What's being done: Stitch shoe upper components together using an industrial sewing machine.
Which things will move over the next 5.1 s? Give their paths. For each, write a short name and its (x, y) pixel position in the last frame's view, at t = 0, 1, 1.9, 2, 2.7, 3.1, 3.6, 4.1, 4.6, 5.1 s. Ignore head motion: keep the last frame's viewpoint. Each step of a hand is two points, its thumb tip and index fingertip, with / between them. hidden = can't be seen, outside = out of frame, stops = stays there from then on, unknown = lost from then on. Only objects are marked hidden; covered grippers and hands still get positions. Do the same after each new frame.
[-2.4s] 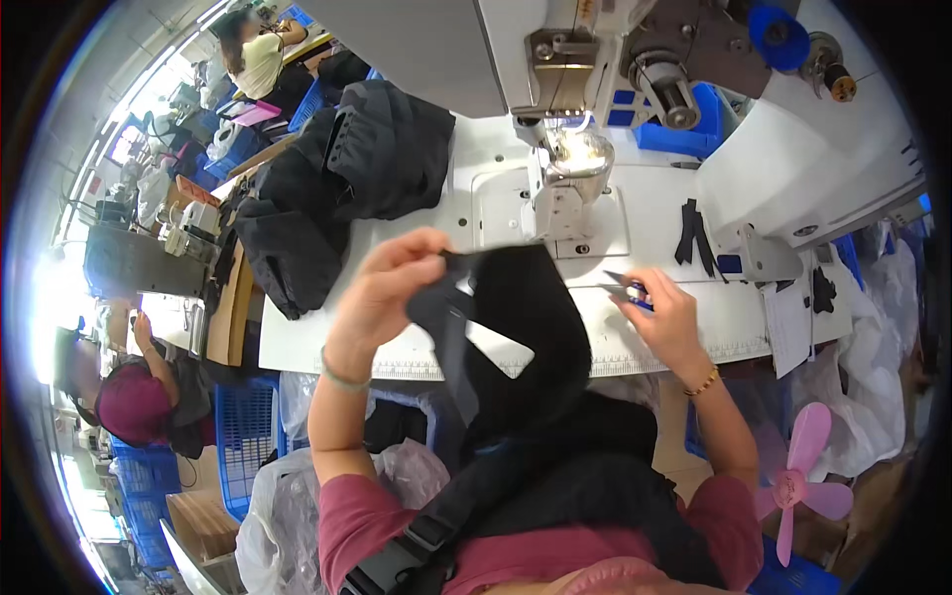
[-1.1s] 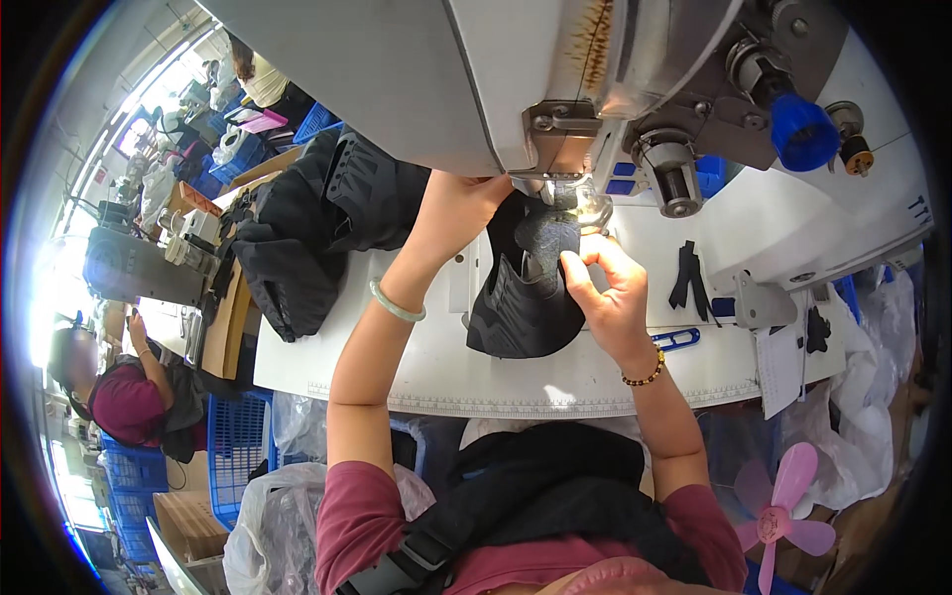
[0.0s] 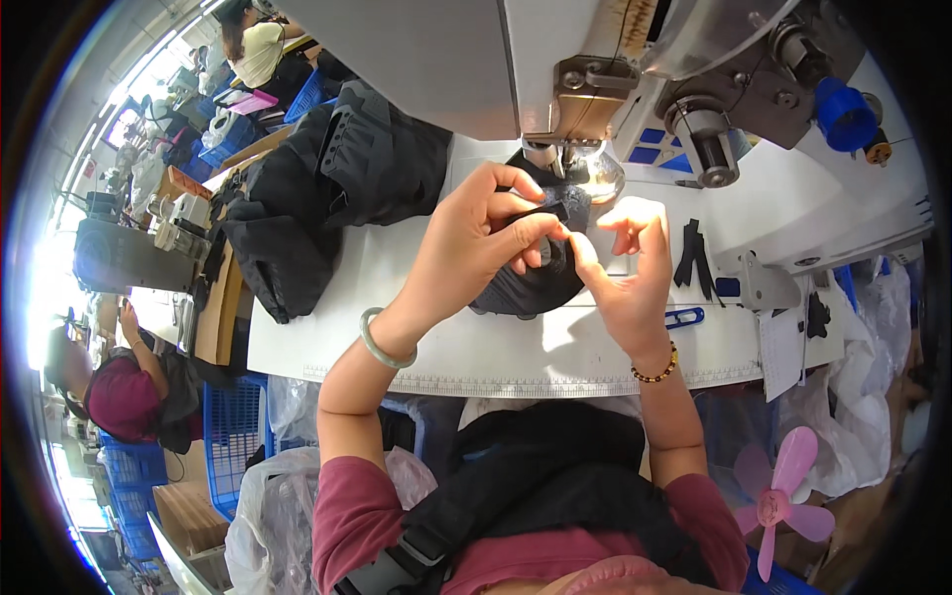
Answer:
black shoe upper: (533, 280) (513, 271) (512, 249) (513, 248) (518, 249) (516, 253) (512, 242) (516, 254) (419, 288) (407, 281)
black webbing strip: (544, 213) (554, 191) (561, 203) (563, 202) (554, 205) (541, 206) (541, 185) (539, 186) (516, 222) (490, 265)
left hand: (542, 216)/(530, 199) (530, 177)/(535, 197) (549, 177)/(549, 196) (549, 178)/(552, 196) (552, 182)/(549, 192) (539, 181)/(543, 192) (527, 157)/(516, 163) (530, 152)/(542, 160) (415, 289)/(445, 237) (410, 275)/(412, 217)
right hand: (578, 241)/(597, 233) (585, 209)/(608, 234) (563, 239)/(569, 207) (565, 237)/(568, 205) (565, 242)/(570, 207) (554, 241)/(566, 209) (560, 217)/(577, 203) (566, 226)/(595, 222) (478, 288)/(451, 222) (449, 274)/(439, 248)

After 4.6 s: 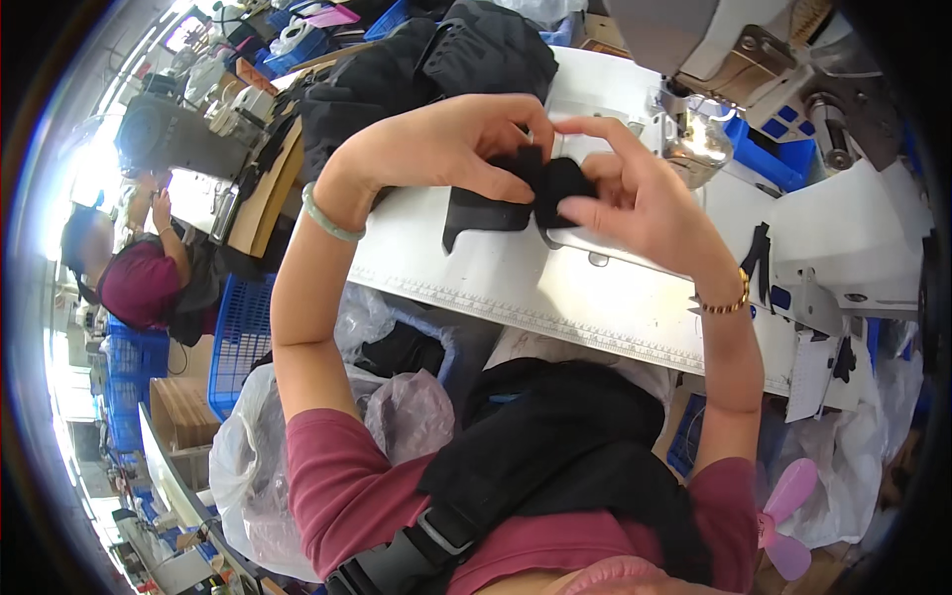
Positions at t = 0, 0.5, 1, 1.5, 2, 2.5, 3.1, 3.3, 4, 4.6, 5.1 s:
black shoe upper: (518, 196) (509, 185) (542, 194) (532, 186) (381, 176) (353, 170) (342, 165) stops
black shoe upper: hidden hidden hidden hidden hidden (489, 81) (493, 83) (500, 82) (560, 206) (625, 173) (635, 184)
black webbing strip: (623, 162) (594, 193) (559, 230) hidden hidden hidden hidden hidden hidden hidden hidden
left hand: (513, 196)/(554, 155) (513, 180)/(528, 125) (535, 187)/(519, 150) (475, 171)/(454, 157) (332, 195)/(343, 170) (313, 157)/(316, 150) (467, 55)/(424, 42) (484, 70)/(434, 56) (513, 184)/(535, 172) (645, 104)/(644, 117) (638, 121)/(631, 132)
right hand: (578, 210)/(565, 141) (555, 188)/(552, 161) (580, 249)/(573, 235) (581, 213)/(597, 195) (421, 315)/(404, 299) (348, 244)/(343, 225) (407, 298)/(404, 287) (486, 283)/(472, 269) (601, 275)/(594, 280) (667, 170)/(666, 181) (671, 177)/(670, 181)

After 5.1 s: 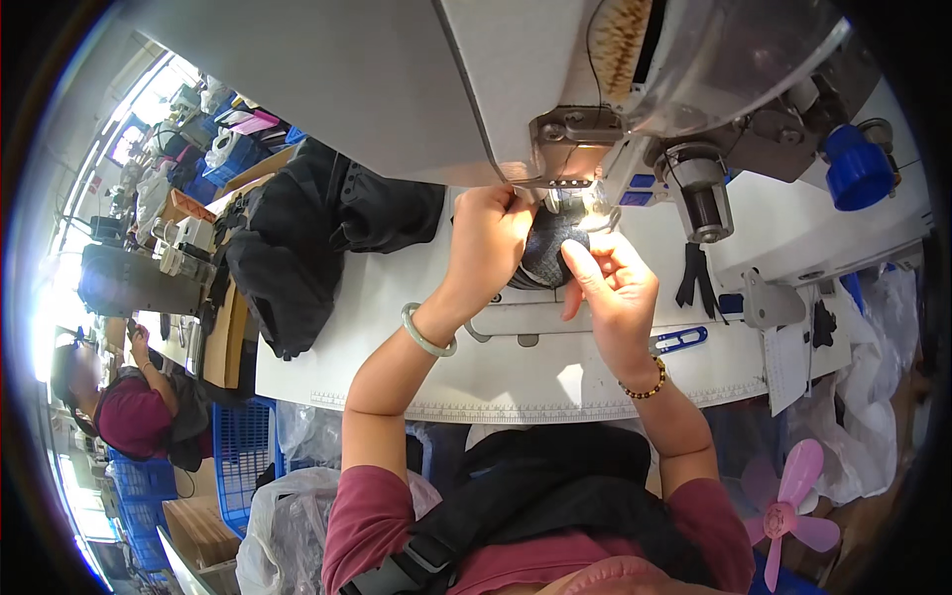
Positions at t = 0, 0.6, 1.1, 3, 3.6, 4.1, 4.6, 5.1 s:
black shoe upper: (547, 253) (540, 247) (515, 251) (515, 251) (515, 251) (515, 251) (515, 251) (520, 277)
black webbing strip: hidden hidden (681, 273) (611, 356) (600, 347) (598, 327) (584, 323) (557, 225)
left hand: (526, 197)/(524, 208) (519, 173)/(526, 191) (545, 350)/(544, 356) (591, 340)/(614, 327) (594, 342)/(599, 328) (583, 327)/(581, 324) (563, 320)/(565, 320) (531, 221)/(529, 238)
right hand: (567, 252)/(569, 254) (669, 289)/(674, 282) (684, 279)/(687, 285) (623, 350)/(617, 343) (615, 342)/(618, 335) (611, 336)/(614, 316) (594, 343)/(598, 307) (574, 240)/(605, 267)

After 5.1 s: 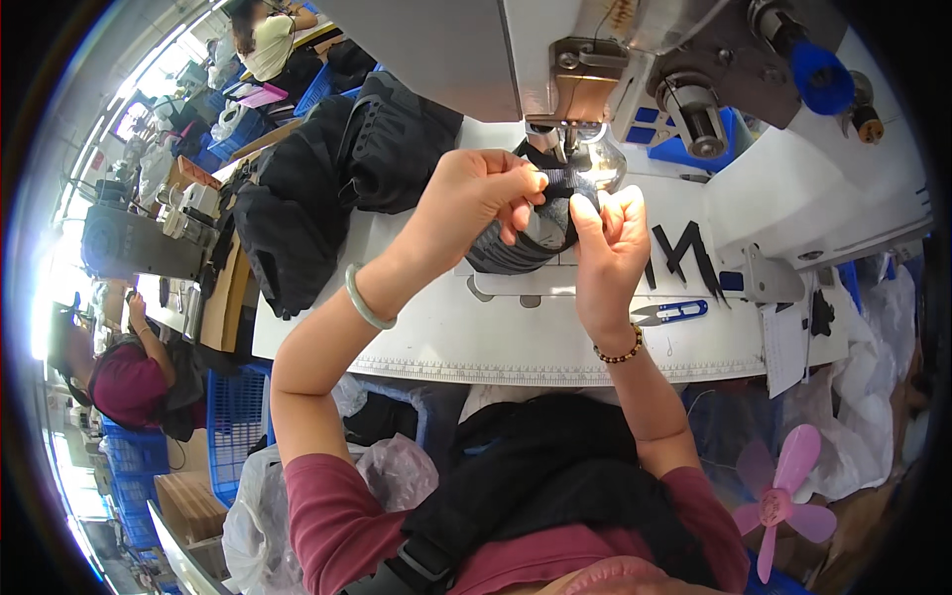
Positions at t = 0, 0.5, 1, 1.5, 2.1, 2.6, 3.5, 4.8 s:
black shoe upper: (524, 235) (523, 230) (525, 230) (521, 231) (524, 234) (520, 233) (525, 233) (418, 245)
left hand: (538, 175)/(535, 193) (536, 175)/(538, 192) (536, 174)/(536, 194) (545, 179)/(537, 187) (545, 176)/(536, 186) (549, 173)/(539, 190) (513, 142)/(497, 156) (402, 259)/(404, 186)
right hand: (578, 197)/(608, 226) (569, 221)/(577, 188) (570, 219)/(572, 186) (575, 214)/(577, 185) (572, 210)/(577, 189) (572, 213)/(576, 190) (567, 185)/(590, 181) (449, 264)/(441, 223)

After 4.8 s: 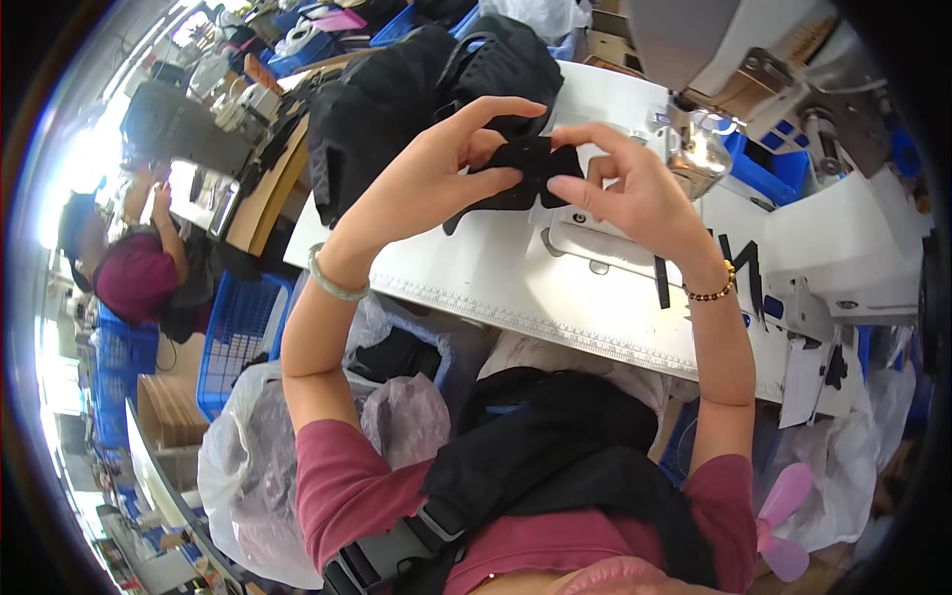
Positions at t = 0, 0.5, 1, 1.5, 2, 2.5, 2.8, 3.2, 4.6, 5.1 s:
black shoe upper: (524, 176) (514, 206) (522, 214) (531, 200) (503, 221) (361, 173) (340, 203) (352, 172) (350, 165) (350, 165)
black shoe upper: hidden hidden hidden hidden hidden hidden (494, 93) (494, 93) (508, 159) (618, 186)
left hand: (515, 180)/(538, 112) (526, 182)/(527, 139) (533, 206)/(531, 171) (522, 193)/(510, 157) (489, 221)/(462, 199) (318, 200)/(322, 175) (296, 205)/(307, 198) (305, 163)/(304, 163) (456, 134)/(492, 134) (636, 134)/(627, 145)
right hand: (560, 200)/(559, 160) (574, 254)/(562, 245) (566, 244)/(561, 225) (564, 263)/(550, 244) (561, 251)/(572, 230) (392, 295)/(379, 279) (331, 282)/(331, 275) (339, 250)/(336, 230) (537, 263)/(524, 252) (650, 186)/(640, 197)

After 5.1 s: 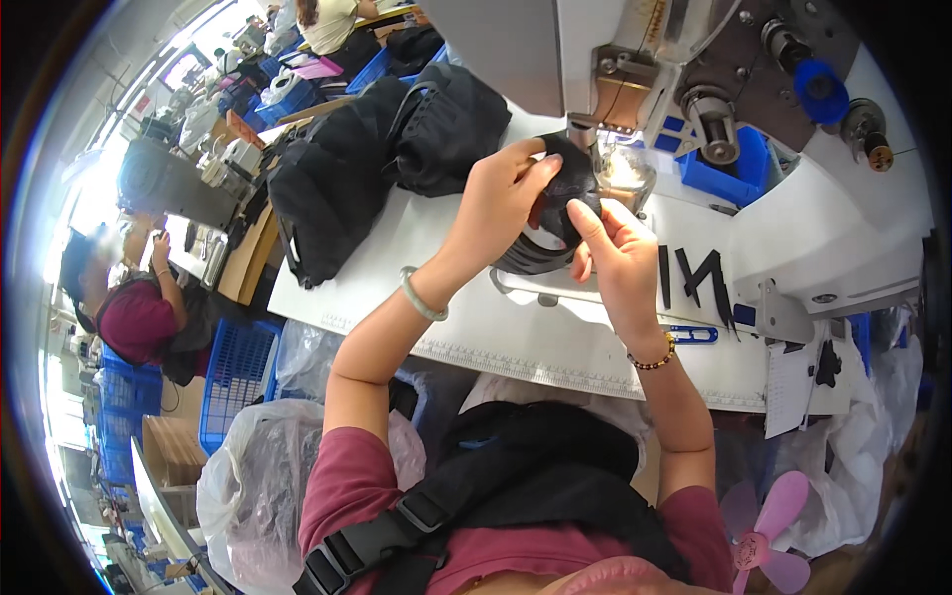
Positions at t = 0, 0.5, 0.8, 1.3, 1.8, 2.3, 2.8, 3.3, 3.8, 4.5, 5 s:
black shoe upper: (553, 216) (578, 214) (580, 216) (575, 208) (554, 203) (554, 203) (554, 203) (554, 203) (555, 221) (556, 223) (563, 218)
black webbing strip: (610, 291) (610, 291) (610, 291) (610, 291) (605, 314) (611, 303) (607, 295) (602, 287) (589, 177) (593, 183) (601, 186)
left hand: (556, 162)/(552, 175) (582, 149)/(573, 173) (582, 151)/(577, 173) (564, 144)/(555, 134) (582, 299)/(609, 281) (604, 303)/(615, 286) (602, 292)/(604, 282) (592, 286)/(585, 283) (566, 158)/(566, 172) (577, 172)/(571, 184) (591, 178)/(580, 185)
right hand: (572, 213)/(566, 225) (596, 202)/(592, 203) (600, 206)/(593, 207) (640, 287)/(649, 282) (615, 314)/(613, 312) (619, 304)/(624, 298) (619, 292)/(632, 281) (609, 310)/(616, 279) (603, 200)/(619, 219) (603, 219)/(609, 194) (600, 221)/(609, 194)

